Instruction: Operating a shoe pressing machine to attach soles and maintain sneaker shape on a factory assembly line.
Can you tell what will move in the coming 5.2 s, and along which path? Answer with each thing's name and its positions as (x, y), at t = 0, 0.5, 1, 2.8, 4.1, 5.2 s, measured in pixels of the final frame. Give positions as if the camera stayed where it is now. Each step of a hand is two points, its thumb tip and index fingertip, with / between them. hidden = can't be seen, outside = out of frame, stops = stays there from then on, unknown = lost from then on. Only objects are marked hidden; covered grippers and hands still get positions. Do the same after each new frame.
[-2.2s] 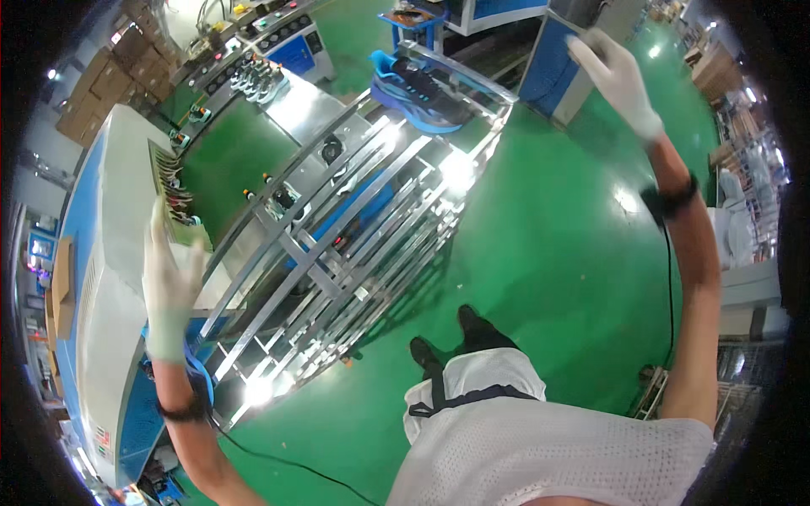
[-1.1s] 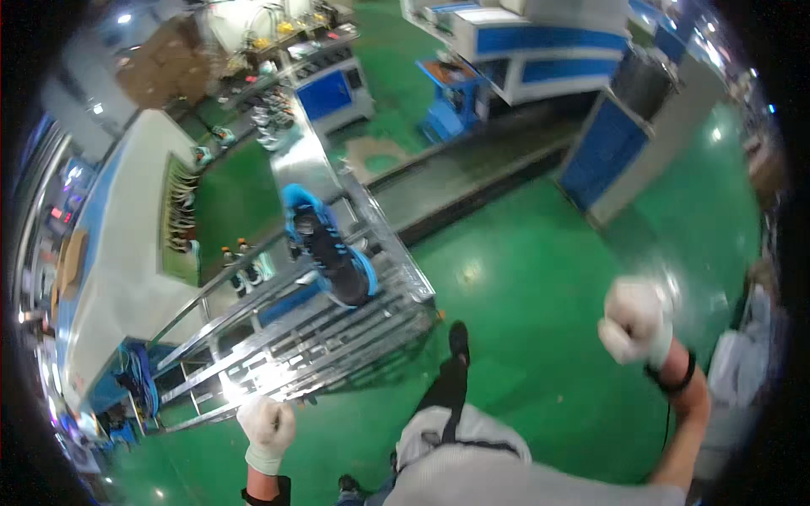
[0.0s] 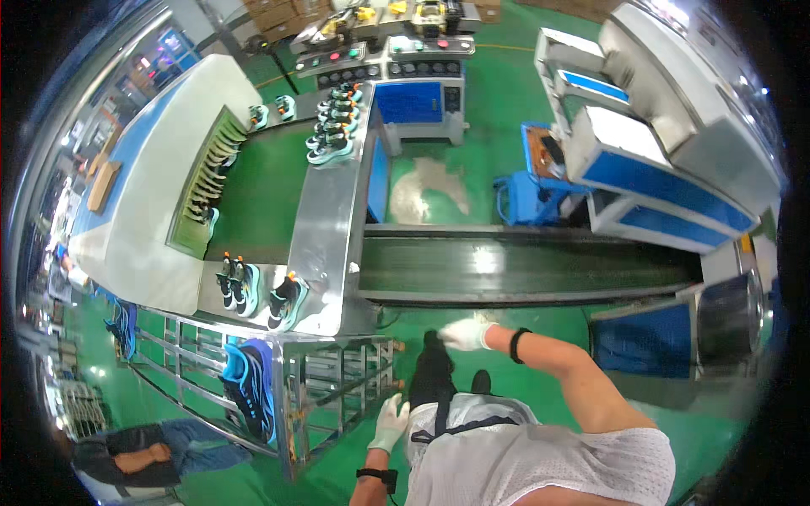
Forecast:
black and mint sneaker: hidden hidden (225, 137) hidden (372, 23) (352, 31)
left hand: (407, 404)/(399, 394) (403, 360)/(403, 361) (372, 311)/(374, 313) (231, 172)/(234, 173) (337, 27)/(332, 24) (336, 118)/(331, 125)
right hand: (446, 346)/(442, 338) (550, 287)/(559, 287) (458, 184)/(460, 184) (447, 77)/(454, 80) (371, 16)/(370, 24) (346, 32)/(355, 30)

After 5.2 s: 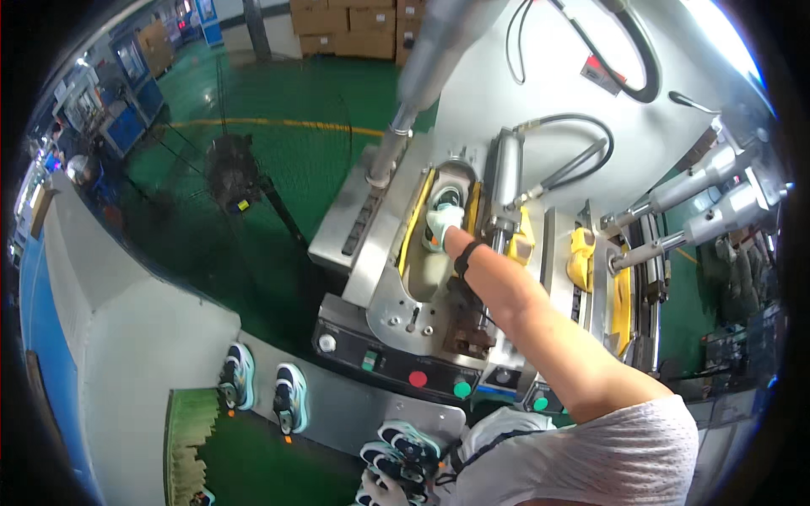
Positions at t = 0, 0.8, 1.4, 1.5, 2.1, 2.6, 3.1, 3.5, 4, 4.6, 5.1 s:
black and mint sneaker: (443, 215) (453, 230) stops
left hand: (383, 474)/(370, 470) (389, 462)/(379, 455) (390, 457)/(370, 447) (396, 459)/(370, 448) (399, 466)/(371, 452) (400, 464)/(372, 450) (399, 463)/(373, 448) (397, 455)/(372, 442) (400, 458)/(375, 445) (395, 464)/(369, 449) (394, 463)/(369, 449)
right hand: (432, 214)/(448, 211) (453, 412)/(446, 377) (446, 417)/(446, 392) (448, 414)/(447, 390) (448, 422)/(449, 399) (452, 415)/(453, 392) (481, 428)/(483, 402) unknown

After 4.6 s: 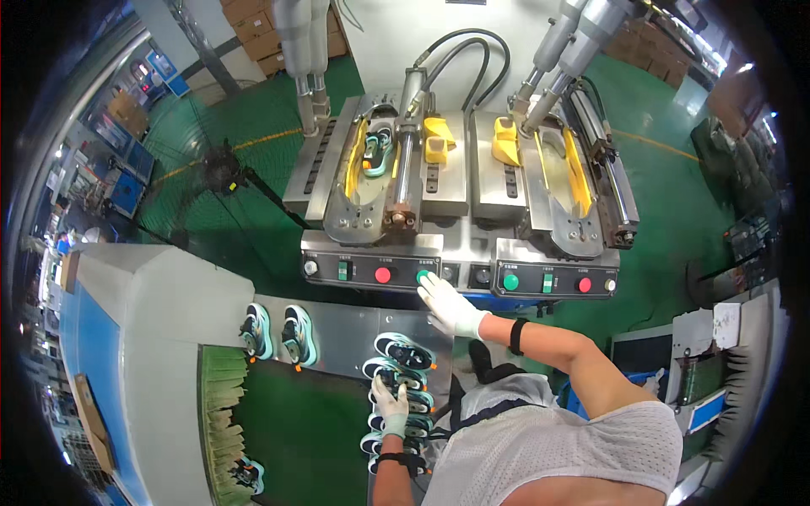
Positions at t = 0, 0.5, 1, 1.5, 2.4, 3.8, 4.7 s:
black and mint sneaker: (248, 474) (248, 474) (248, 474) (248, 474) (248, 474) (539, 319) (549, 162)
left hand: (404, 387)/(376, 375) (403, 387)/(377, 376) (406, 385)/(379, 376) (408, 387)/(379, 379) (292, 488)/(279, 497) (528, 323)/(538, 295) (447, 358)/(436, 345)
right hand: (433, 316)/(424, 290) (458, 335)/(451, 308) (487, 360)/(482, 341) (469, 366)/(456, 347) (499, 341)/(490, 321) (542, 317)/(533, 314) (538, 159)/(553, 160)

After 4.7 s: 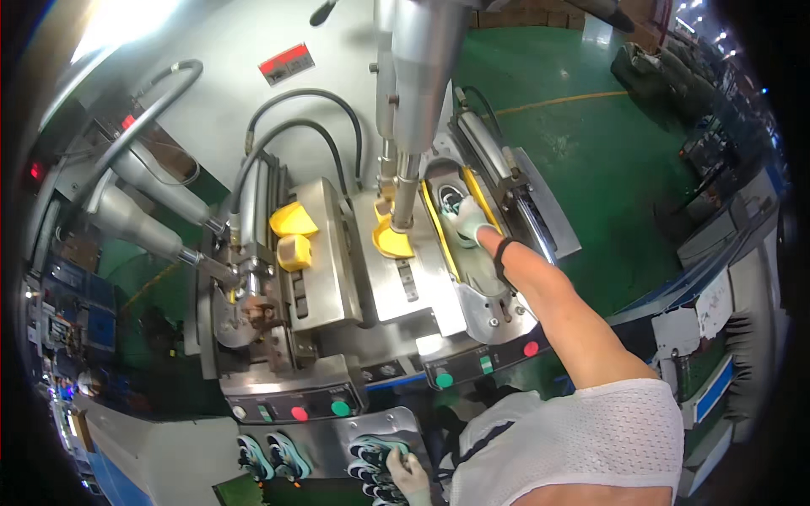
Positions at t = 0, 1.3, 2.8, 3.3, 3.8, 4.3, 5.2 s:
black and mint sneaker: (248, 294) (248, 294) (248, 294) (248, 294) (248, 294) (248, 294) (274, 280)
black and mint sneaker: (458, 213) (427, 284) stops
black and mint sneaker: hidden hidden outside outside outside outside (404, 386)
left hand: (410, 457)/(396, 448) (384, 467)/(372, 460) (379, 472)/(361, 470) outside (294, 505)/(280, 505) outside/(352, 504) (269, 288)/(254, 276)
right hand: (446, 212)/(465, 203) (450, 398)/(440, 374) (467, 424)/(457, 403) (558, 406)/(561, 386) (482, 432)/(483, 415) (378, 483)/(381, 471) (458, 388)/(423, 364)

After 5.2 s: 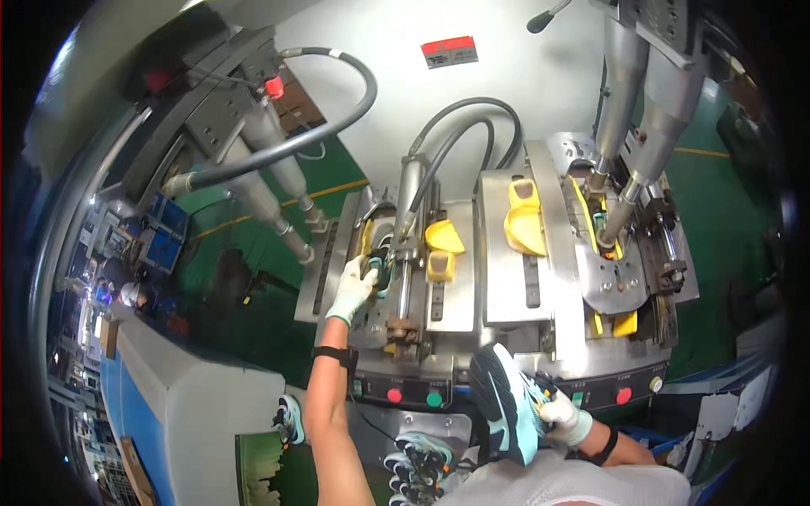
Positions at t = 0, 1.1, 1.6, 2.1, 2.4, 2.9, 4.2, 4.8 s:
black and mint sneaker: (381, 263) (391, 464) (397, 473) (400, 470) (398, 469) outside outside hidden
black and mint sneaker: (509, 402) (382, 259) (398, 246) (357, 280) (357, 280) (357, 280) hidden hidden
left hand: (375, 270)/(361, 254) (395, 467)/(380, 461) (409, 476)/(391, 475) (407, 474)/(392, 471) (406, 472)/(389, 470) outside outside outside/(686, 480)
right hand: (541, 414)/(513, 384) (376, 247)/(378, 245) (387, 247)/(404, 238) (360, 333)/(364, 305) (456, 413)/(433, 392) (471, 472)/(450, 452) outside/(432, 505) unknown

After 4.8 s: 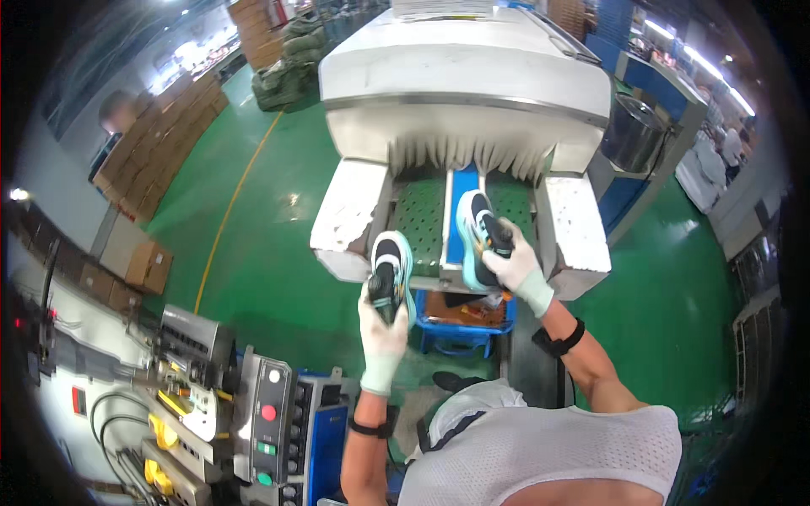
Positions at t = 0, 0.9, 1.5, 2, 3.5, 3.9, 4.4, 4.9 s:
black and mint sneaker: (391, 272) (410, 176) stops
black and mint sneaker: (480, 238) (507, 180) stops
black and mint sneaker: outside outside outside outside outside outside (267, 480) (251, 391)
left hand: (399, 309)/(369, 287) (377, 405)/(336, 392) outside/(323, 503) (339, 500)/(318, 492) outside outside outside (165, 390)/(159, 395)
right hand: (485, 255)/(497, 222) (221, 329)/(207, 343) outside outside outside/(364, 503) outside (279, 492)/(276, 477) (264, 401)/(255, 394)

